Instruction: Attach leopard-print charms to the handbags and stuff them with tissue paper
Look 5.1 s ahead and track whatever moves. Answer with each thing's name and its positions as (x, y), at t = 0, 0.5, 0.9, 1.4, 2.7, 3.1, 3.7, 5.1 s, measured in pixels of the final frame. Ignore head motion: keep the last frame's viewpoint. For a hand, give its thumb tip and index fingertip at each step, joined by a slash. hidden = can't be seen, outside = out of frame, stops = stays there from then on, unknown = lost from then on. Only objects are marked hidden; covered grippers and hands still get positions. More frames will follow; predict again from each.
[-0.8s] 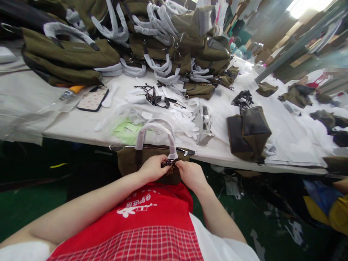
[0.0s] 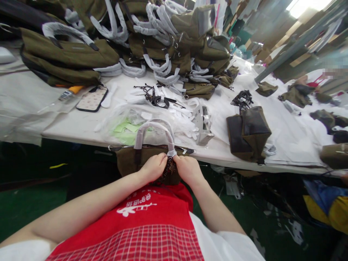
leopard-print charm with braided cords: (170, 166) (168, 160) (167, 161) (166, 160) (169, 160) (171, 165) (173, 164) (174, 168)
left hand: (167, 158)/(168, 164) (166, 149)/(166, 151) (167, 154)/(165, 155) (165, 153)/(165, 154) (169, 155)/(170, 156) (171, 150)/(170, 152) (174, 158)/(175, 160) (175, 164)/(173, 169)
right hand: (178, 161)/(175, 162) (173, 156)/(172, 154) (172, 155)/(170, 151) (170, 151)/(170, 153) (171, 150)/(172, 154) (174, 151)/(175, 151) (179, 161)/(176, 160) (175, 166)/(176, 171)

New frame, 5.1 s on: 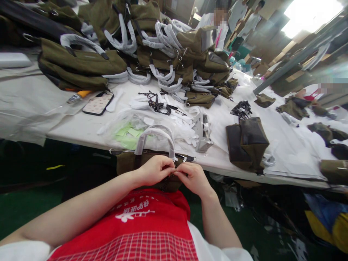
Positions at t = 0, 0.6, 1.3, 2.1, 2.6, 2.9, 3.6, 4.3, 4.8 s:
leopard-print charm with braided cords: (173, 174) (165, 174) (168, 171) (172, 176) (168, 175) (167, 171) (167, 163) stops
left hand: (174, 171)/(172, 176) (164, 166)/(165, 170) (162, 161)/(165, 161) (168, 171)/(168, 170) (168, 173)/(165, 174) (170, 171)/(170, 169) (169, 167)/(169, 166) stops
right hand: (175, 173)/(175, 177) (173, 171)/(174, 171) (171, 168)/(173, 170) (175, 172)/(175, 173) (172, 169)/(170, 172) (170, 167)/(169, 170) (220, 131)/(220, 127) (217, 141)/(216, 144) (223, 145)/(220, 145)

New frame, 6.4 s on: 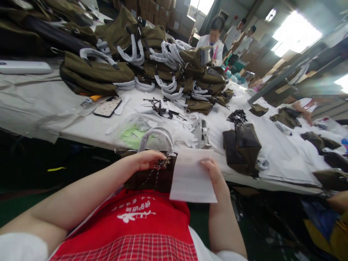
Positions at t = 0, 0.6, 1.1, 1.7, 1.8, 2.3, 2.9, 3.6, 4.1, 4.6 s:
leopard-print charm with braided cords: (163, 163) (166, 164) (166, 165) (168, 165) (167, 165) (163, 168) (163, 166) (163, 167) (162, 166) (155, 161)
white tissue paper sheet: hidden (164, 184) (159, 184) (158, 179) (157, 179) (158, 182) (157, 183) (157, 183) (157, 185) (143, 177)
left hand: (167, 160)/(167, 161) (174, 159)/(171, 159) (173, 162)/(170, 163) (162, 160)/(160, 160) (164, 161)/(164, 163) (169, 162)/(167, 162) (166, 164)/(167, 163) (163, 159)/(165, 162) (166, 161)/(168, 160) (161, 160)/(164, 162)

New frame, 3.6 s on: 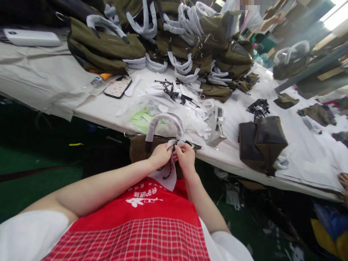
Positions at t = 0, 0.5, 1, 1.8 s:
leopard-print charm with braided cords: (172, 154) (171, 153) (165, 148) (164, 153)
white tissue paper sheet: (166, 170) (166, 171) (152, 162) (152, 167)

